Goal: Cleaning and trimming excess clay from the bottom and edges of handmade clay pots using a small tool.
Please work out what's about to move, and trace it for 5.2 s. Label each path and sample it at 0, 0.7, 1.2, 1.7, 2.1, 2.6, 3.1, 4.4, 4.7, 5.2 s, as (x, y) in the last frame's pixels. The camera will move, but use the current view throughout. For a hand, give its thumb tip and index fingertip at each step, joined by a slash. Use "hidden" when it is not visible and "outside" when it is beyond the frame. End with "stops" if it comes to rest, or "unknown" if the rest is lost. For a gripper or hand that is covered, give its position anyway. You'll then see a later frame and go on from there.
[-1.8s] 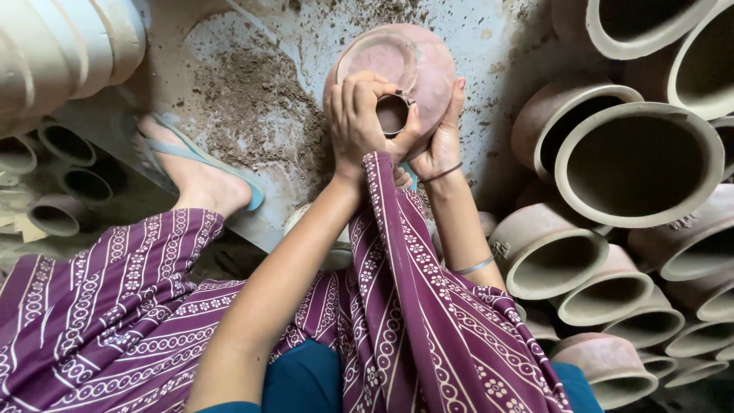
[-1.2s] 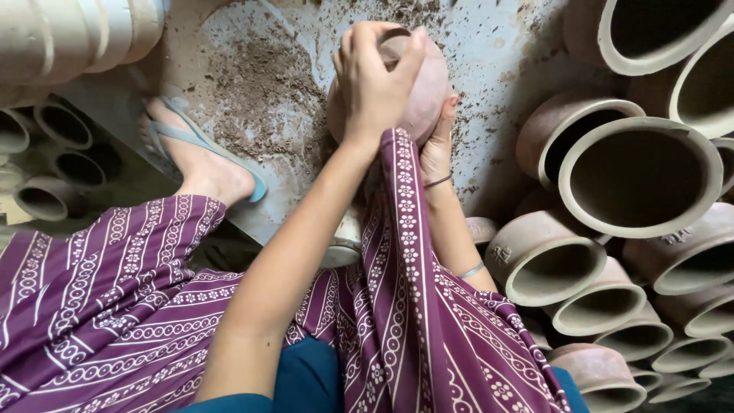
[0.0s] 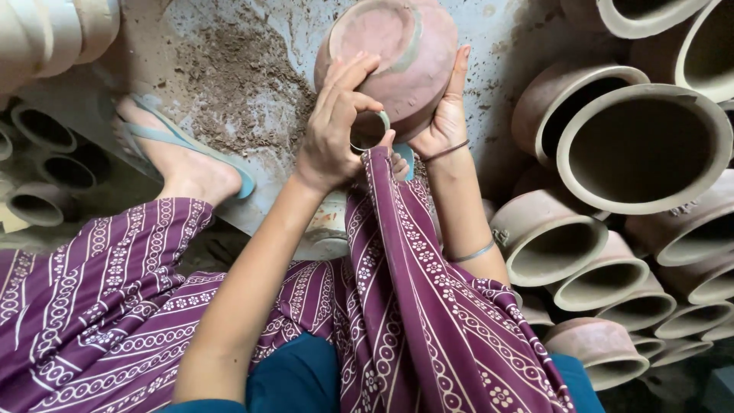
pinkish clay pot: (388, 63) (385, 59) (385, 58) (386, 66) (381, 62) (353, 74) (391, 59) (374, 70) (356, 91) (391, 55)
metal ring scraping tool: (368, 128) (396, 106) (393, 122) (375, 101) (405, 115) (393, 127) (346, 107) (310, 25) (301, 58) (392, 116)
left hand: (391, 126)/(372, 101) (417, 100)/(396, 79) (416, 115)/(392, 94) (401, 97)/(373, 70) (417, 107)/(405, 85) (397, 119)/(402, 82) (370, 109)/(353, 83) (350, 24)/outside (326, 62)/(295, 18) (420, 116)/(394, 86)
right hand: (472, 49)/(404, 35) (465, 47)/(405, 32) (466, 46)/(408, 36) (474, 48)/(407, 27) (471, 51)/(407, 23) (434, 82)/(394, 71) (468, 46)/(407, 34) (415, 88)/(397, 53) (422, 49)/(371, 51) (471, 48)/(417, 31)

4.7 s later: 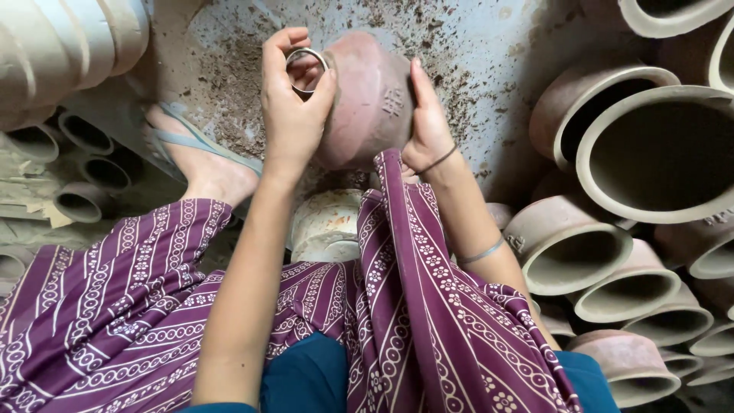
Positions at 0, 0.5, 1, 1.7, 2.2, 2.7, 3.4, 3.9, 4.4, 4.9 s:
pinkish clay pot: (361, 100) (395, 64) (388, 65) (401, 69) (400, 73) (400, 76) (393, 82) (390, 85) (386, 88) (396, 74)
metal ring scraping tool: (306, 70) (394, 124) (401, 118) (388, 130) (352, 115) (355, 109) (335, 74) (355, 108) (335, 106) (317, 105)
left hand: (331, 73)/(301, 32) (423, 124)/(395, 96) (425, 110)/(400, 92) (413, 123)/(388, 101) (373, 111)/(346, 93) (376, 104)/(357, 84) (345, 85)/(337, 46) (375, 118)/(355, 121) (363, 15)/(352, 29) (332, 125)/(324, 85)
right hand: (426, 57)/(376, 60) (476, 54)/(422, 39) (467, 59)/(422, 40) (481, 66)/(430, 48) (480, 60)/(429, 41) (479, 62)/(429, 41) (466, 66)/(422, 46) (460, 68)/(420, 50) (440, 73)/(408, 61) (476, 51)/(421, 37)

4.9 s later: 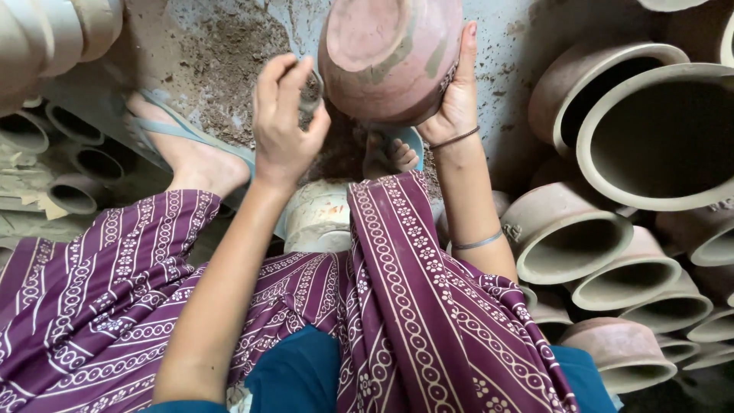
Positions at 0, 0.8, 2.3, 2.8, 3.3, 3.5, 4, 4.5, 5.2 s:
pinkish clay pot: (392, 55) (390, 65) (406, 74) (400, 80) (402, 137) (394, 134) (355, 167) (392, 140) (374, 125)
metal ring scraping tool: (307, 89) outside outside (442, 129) (407, 74) (434, 138) (371, 13) (378, 75) (324, 52)
left hand: (324, 111)/(314, 67) (381, 25)/outside outside (445, 152)/(483, 142) (413, 115)/(466, 63) (421, 173)/(481, 130) (349, 18)/outside (393, 112)/(435, 46) (334, 82)/outside
right hand: (478, 28)/(419, 13) (449, 53)/(407, 25) (447, 159)/(445, 131) (543, 150)/(443, 132) (565, 227)/(445, 184) (574, 256)/(453, 202) (665, 187)/(405, 189) (555, 228)/(409, 141) (528, 186)/(400, 152)

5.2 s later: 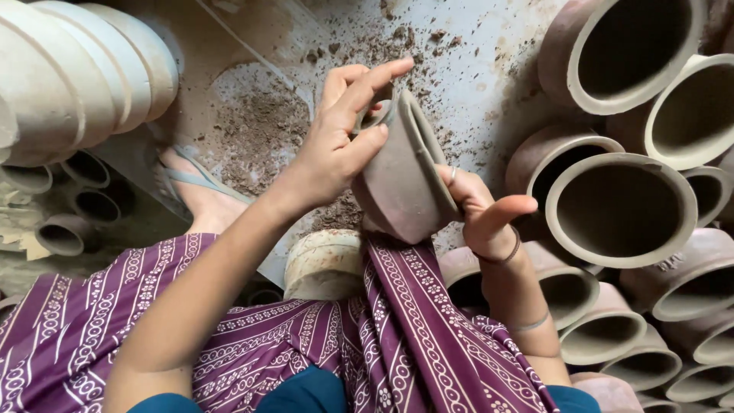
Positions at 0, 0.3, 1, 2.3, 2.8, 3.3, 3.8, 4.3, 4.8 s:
pinkish clay pot: (401, 170) (398, 173) (390, 187) (398, 201) (394, 199) (400, 187) (468, 181) outside (717, 159)
metal ring scraping tool: (376, 116) (383, 108) hidden hidden hidden hidden (316, 137) (325, 147) (315, 140)
left hand: (382, 136)/(404, 66) (378, 136)/(409, 90) (398, 96)/(404, 115) (423, 168)/(418, 161) (432, 153)/(418, 161) (415, 105)/(418, 105) (325, 99)/(338, 95) (336, 111)/(349, 108) (323, 105)/(336, 100)
right hand: (524, 215)/(415, 193) (515, 241)/(417, 208) (397, 233)/(410, 224) (404, 238)/(404, 217) (482, 212)/(403, 208) (493, 227)/(409, 207) (453, 246)/(477, 225) (722, 208)/outside (680, 192)/(705, 184)

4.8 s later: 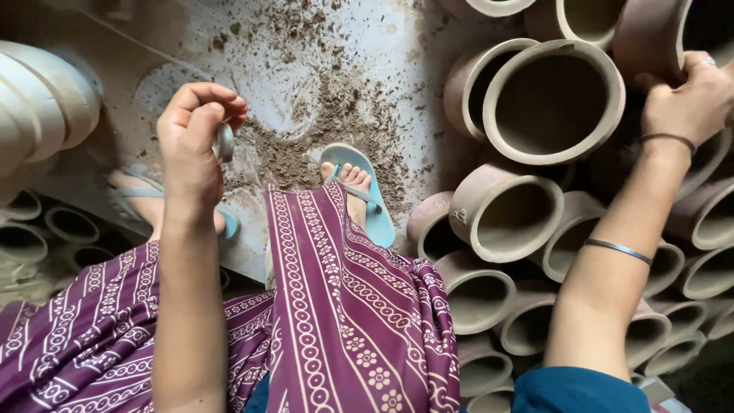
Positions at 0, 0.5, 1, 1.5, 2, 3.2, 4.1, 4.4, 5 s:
pinkish clay pot: (671, 34) (622, 23) stops
metal ring scraping tool: (222, 141) (236, 137) (259, 137) (242, 141) hidden hidden hidden hidden hidden
pinkish clay pot: (487, 6) (487, 6) (371, 42) (291, 94) (299, 102) (316, 98) (308, 100) (315, 107) (287, 110)
left hand: (217, 105)/(229, 97) (211, 105)/(235, 116) (253, 126)/(260, 100) (246, 134)/(226, 114) (296, 38)/(306, 34) (344, 61)/(347, 56) (248, 107)/(235, 78) (349, 76)/(352, 71) (254, 53)/(263, 48)
right hand: (647, 84)/(670, 66) (570, 9)/outside (341, 96)/(347, 81) (277, 142)/(278, 137) (270, 150)/(281, 144) (306, 155)/(307, 151) (307, 153)/(305, 146) (295, 152)/(288, 135) (341, 145)/(323, 128)

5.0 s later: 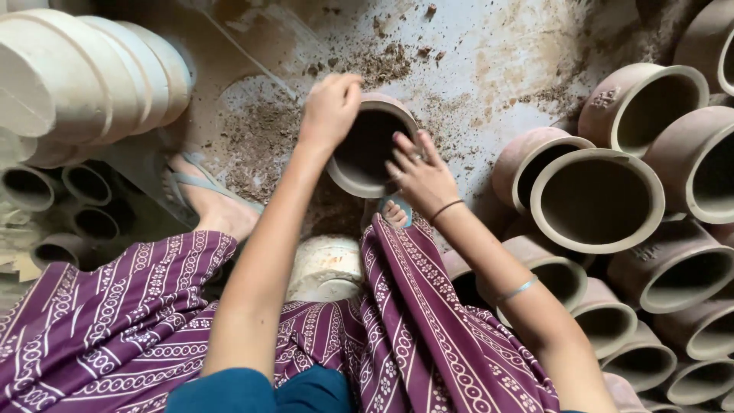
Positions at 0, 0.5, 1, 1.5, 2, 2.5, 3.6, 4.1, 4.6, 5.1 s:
metal ring scraping tool: hidden hidden hidden (328, 170) (316, 132) (301, 87) (352, 122) (378, 127) (398, 159) (400, 164)
pinkish clay pot: (372, 145) (374, 149) (363, 139) (372, 137) (361, 137) (368, 136) (396, 123) (404, 139) (406, 146) (407, 146)
left hand: (356, 89)/(360, 86) (356, 104)/(367, 98) (431, 162)/(422, 161) (336, 166)/(311, 142) (291, 127)/(298, 115) (292, 80)/(305, 51) (361, 135)/(345, 98) (391, 144)/(368, 107) (416, 167)/(396, 136) (421, 171)/(409, 147)
right hand: (397, 184)/(386, 165) (350, 189)/(350, 186) (376, 169)/(378, 163) (380, 173)/(386, 171) (384, 137)/(390, 158) (409, 165)/(413, 186) (423, 111)/(415, 132) (449, 122)/(426, 115) (451, 128)/(437, 132) (450, 116)/(431, 128)

